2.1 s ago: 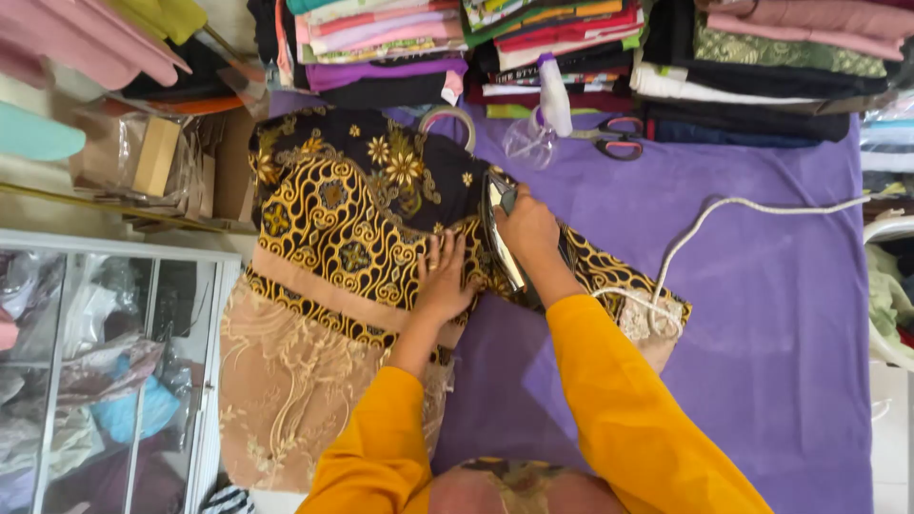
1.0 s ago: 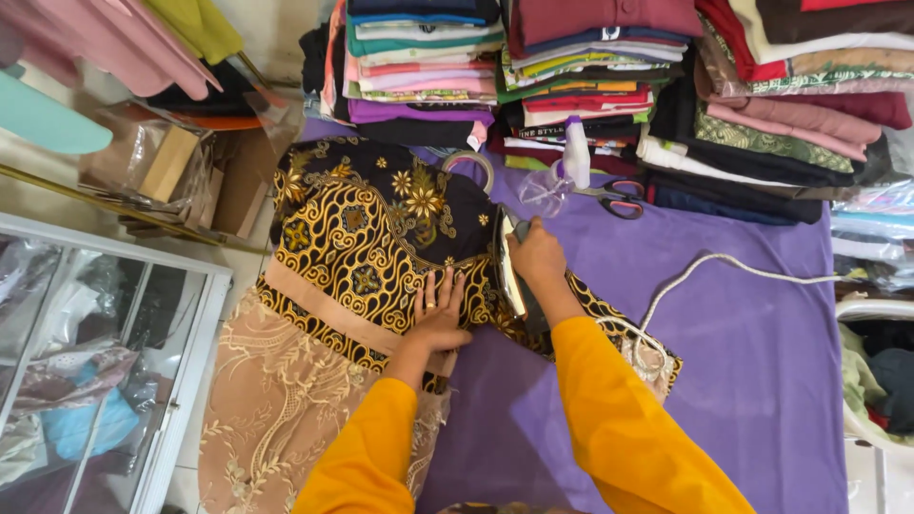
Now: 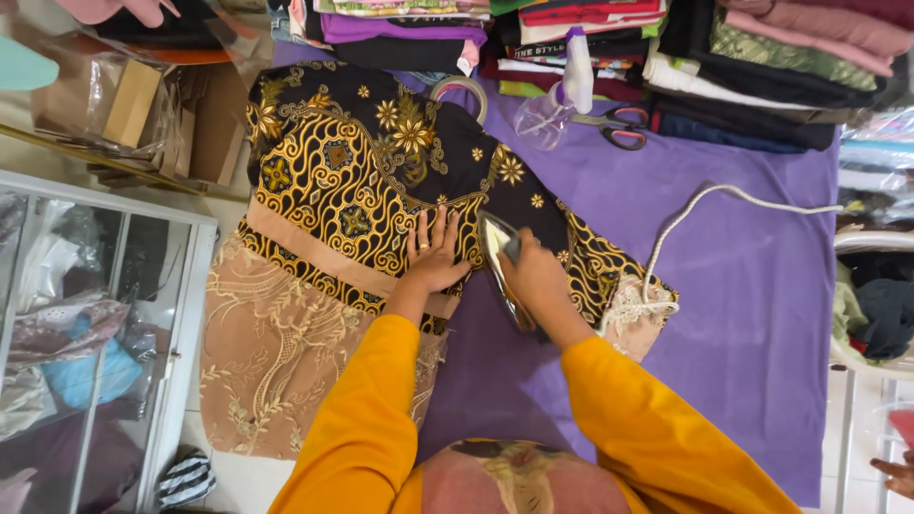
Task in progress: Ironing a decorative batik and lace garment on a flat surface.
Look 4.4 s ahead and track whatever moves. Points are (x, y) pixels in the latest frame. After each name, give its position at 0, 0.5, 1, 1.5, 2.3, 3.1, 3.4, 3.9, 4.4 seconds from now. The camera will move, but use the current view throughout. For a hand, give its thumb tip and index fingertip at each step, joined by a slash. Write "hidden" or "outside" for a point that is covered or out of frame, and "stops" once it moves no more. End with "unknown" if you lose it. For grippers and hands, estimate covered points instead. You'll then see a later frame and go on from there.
electric iron with white cord: (511, 274) (506, 243) (566, 281) (502, 237) (565, 287) (544, 284) stops
left hand: (469, 264)/(453, 212) (458, 261)/(452, 211) (479, 258)/(447, 209) (467, 262)/(447, 210) (500, 292)/(500, 251) (536, 404)/(564, 401) (549, 410)/(571, 406) (552, 412)/(570, 405) (558, 416)/(571, 418)
right hand: (499, 254)/(519, 239) (491, 222)/(514, 207) (563, 255)/(585, 243) (494, 218)/(518, 200) (560, 265)/(578, 249) (666, 309)/(682, 294) (630, 279)/(659, 237) (714, 327)/(725, 314) (673, 309)/(687, 290)

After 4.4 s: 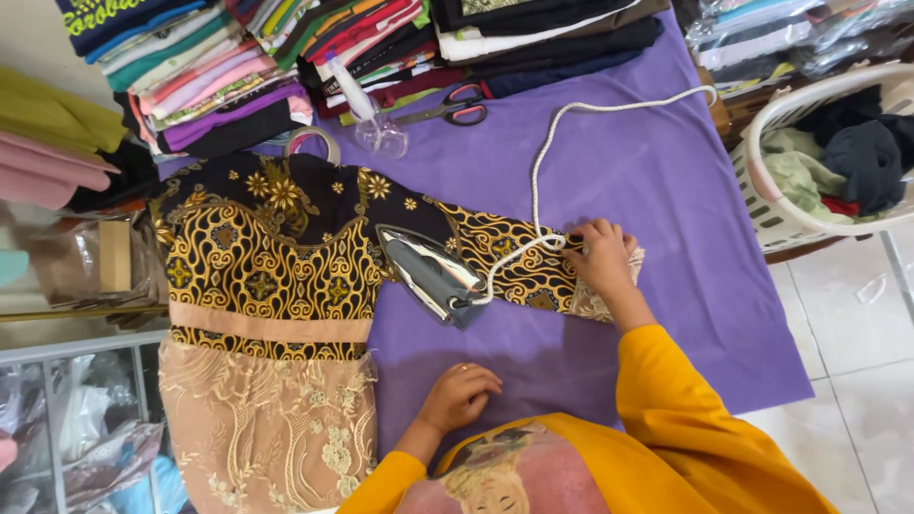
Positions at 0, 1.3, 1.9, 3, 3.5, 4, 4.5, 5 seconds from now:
left hand: (484, 394)/(493, 391) (493, 221)/(489, 210) (491, 227)/(487, 213) (474, 212)/(470, 197) (475, 218)/(475, 203) (456, 216)/(455, 200) (469, 220)/(466, 205) (498, 226)/(498, 211)
right hand: (565, 255)/(570, 233) (577, 248)/(582, 242) (507, 229)/(510, 224) (504, 210)/(504, 205) (500, 208)/(503, 211) (490, 213)/(494, 217) (487, 217)/(491, 217) (524, 231)/(520, 213)

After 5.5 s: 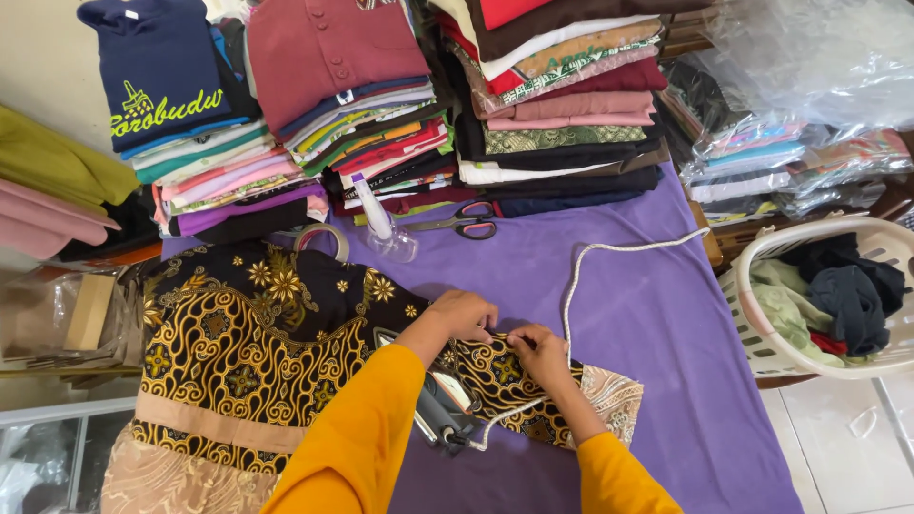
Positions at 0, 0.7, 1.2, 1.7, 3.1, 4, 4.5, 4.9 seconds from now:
electric iron with white cord: (441, 403) (441, 403) (441, 403) (441, 403) (498, 413) (435, 386) (466, 381) (454, 354)
left hand: (488, 343)/(489, 325) (486, 341)/(492, 326) (462, 338)/(474, 319) (455, 317)/(456, 304) (421, 408)/(412, 374) (388, 369)/(389, 351) (424, 313)/(425, 295) (415, 297)/(408, 290)
right hand: (512, 337)/(514, 333) (518, 342)/(521, 343) (523, 362)/(537, 356) (548, 364)/(553, 359) (494, 395)/(500, 367) (424, 381)/(430, 356) (455, 374)/(469, 352) (443, 345)/(456, 326)

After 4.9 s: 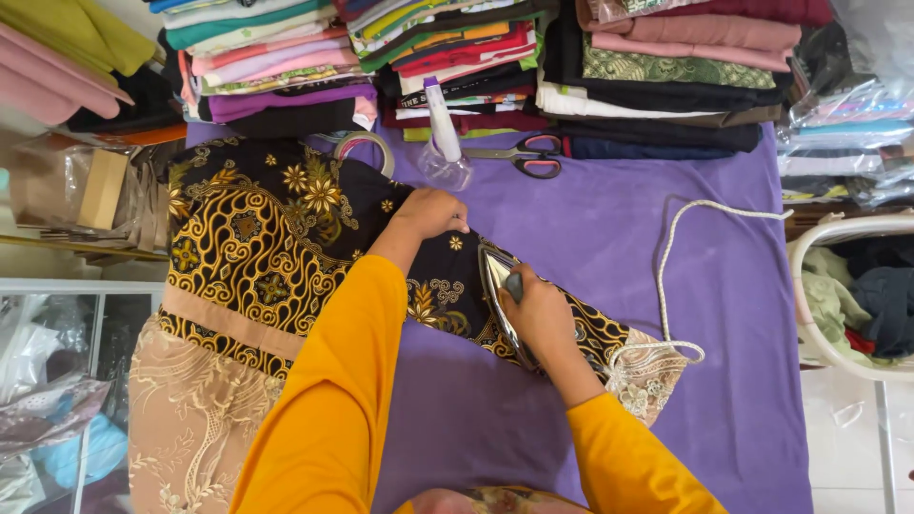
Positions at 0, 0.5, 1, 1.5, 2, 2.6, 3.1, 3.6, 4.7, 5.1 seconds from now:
electric iron with white cord: (511, 301) (481, 275) (460, 257) (440, 242) (464, 271) (485, 305) (433, 247) (474, 282) (504, 316) (507, 317)
black and gold batik dress with beige lace: (287, 301) (277, 303) (274, 299) (274, 315) (274, 315) (274, 315) (274, 315) (274, 315) (281, 325) (285, 329)
left hand: (466, 232)/(458, 223) (428, 217)/(420, 202) (410, 201)/(397, 188) (385, 196)/(392, 169) (416, 256)/(394, 218) (423, 251)/(406, 198) (407, 316)/(391, 287) (447, 338)/(430, 304) (517, 328)/(485, 272) (517, 329)/(491, 268)
right hand: (501, 290)/(517, 272) (460, 260)/(471, 238) (443, 243)/(454, 221) (409, 223)/(421, 201) (447, 251)/(463, 224) (468, 292)/(484, 271) (399, 235)/(413, 215) (460, 256)/(480, 234) (541, 303)/(552, 294) (549, 293)/(558, 293)

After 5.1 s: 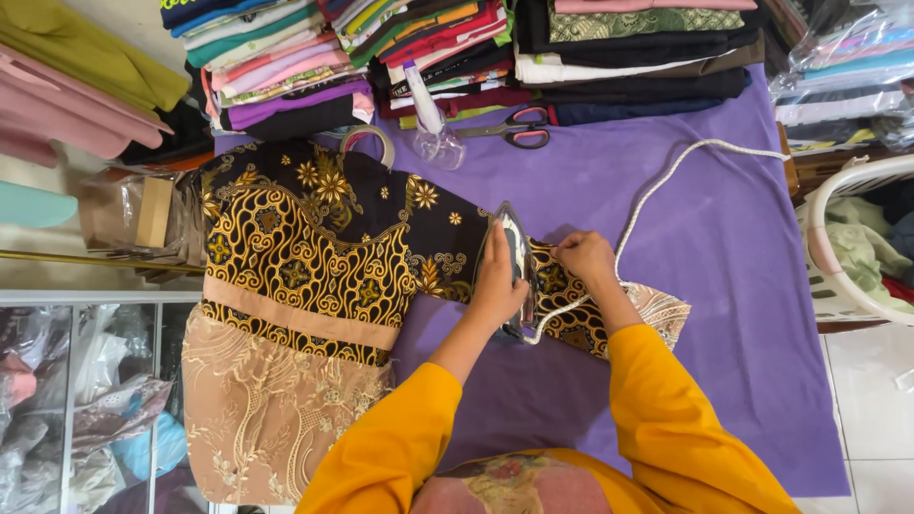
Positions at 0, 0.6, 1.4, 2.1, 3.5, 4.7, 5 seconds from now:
electric iron with white cord: (511, 271) (506, 274) (506, 277) (505, 274) (515, 245) (519, 292) (524, 288)
left hand: (518, 277)/(489, 221) (511, 281)/(497, 220) (509, 284)/(494, 223) (506, 281)/(492, 219) (518, 253)/(513, 187) (521, 302)/(522, 237) (524, 302)/(527, 236)
right hand: (552, 250)/(561, 250) (568, 252)/(577, 258) (541, 246)/(544, 243) (540, 246)/(550, 242) (560, 262)/(575, 262) (596, 285)/(613, 279) (608, 290)/(628, 292)

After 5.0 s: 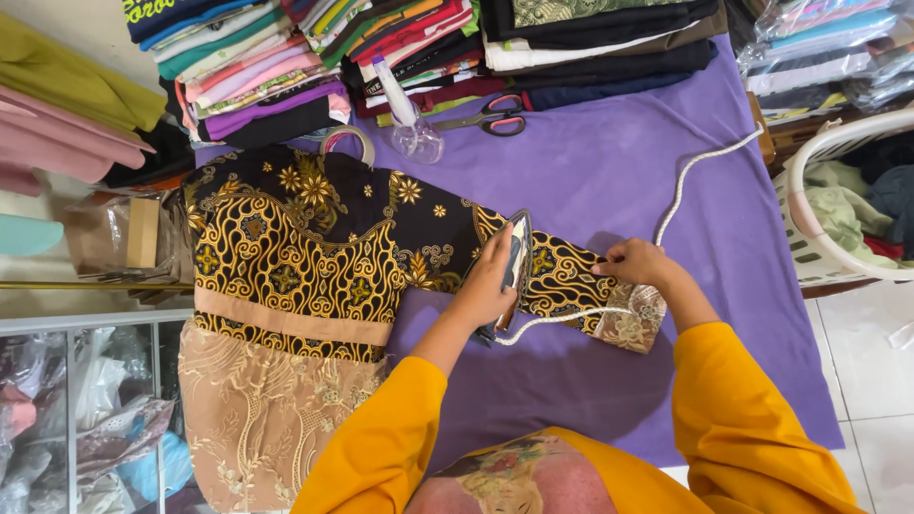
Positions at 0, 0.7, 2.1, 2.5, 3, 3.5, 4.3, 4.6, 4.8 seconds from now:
electric iron with white cord: (508, 274) (518, 267) (511, 255) (490, 261) (506, 270) (479, 245) (510, 264) (513, 252) (515, 259)
left hand: (510, 289)/(506, 222) (521, 279)/(522, 214) (458, 327)/(441, 294) (458, 328)/(441, 294) (458, 327)/(445, 294) (460, 330)/(436, 295) (455, 325)/(433, 292) (452, 324)/(439, 292) (456, 324)/(441, 291)
right hand: (594, 271)/(614, 271) (607, 279)/(629, 278) (503, 244)/(522, 238) (479, 250)/(499, 238) (498, 256)/(517, 250) (470, 226)/(488, 216) (506, 251)/(525, 249) (502, 233)/(524, 235) (537, 270)/(554, 244)

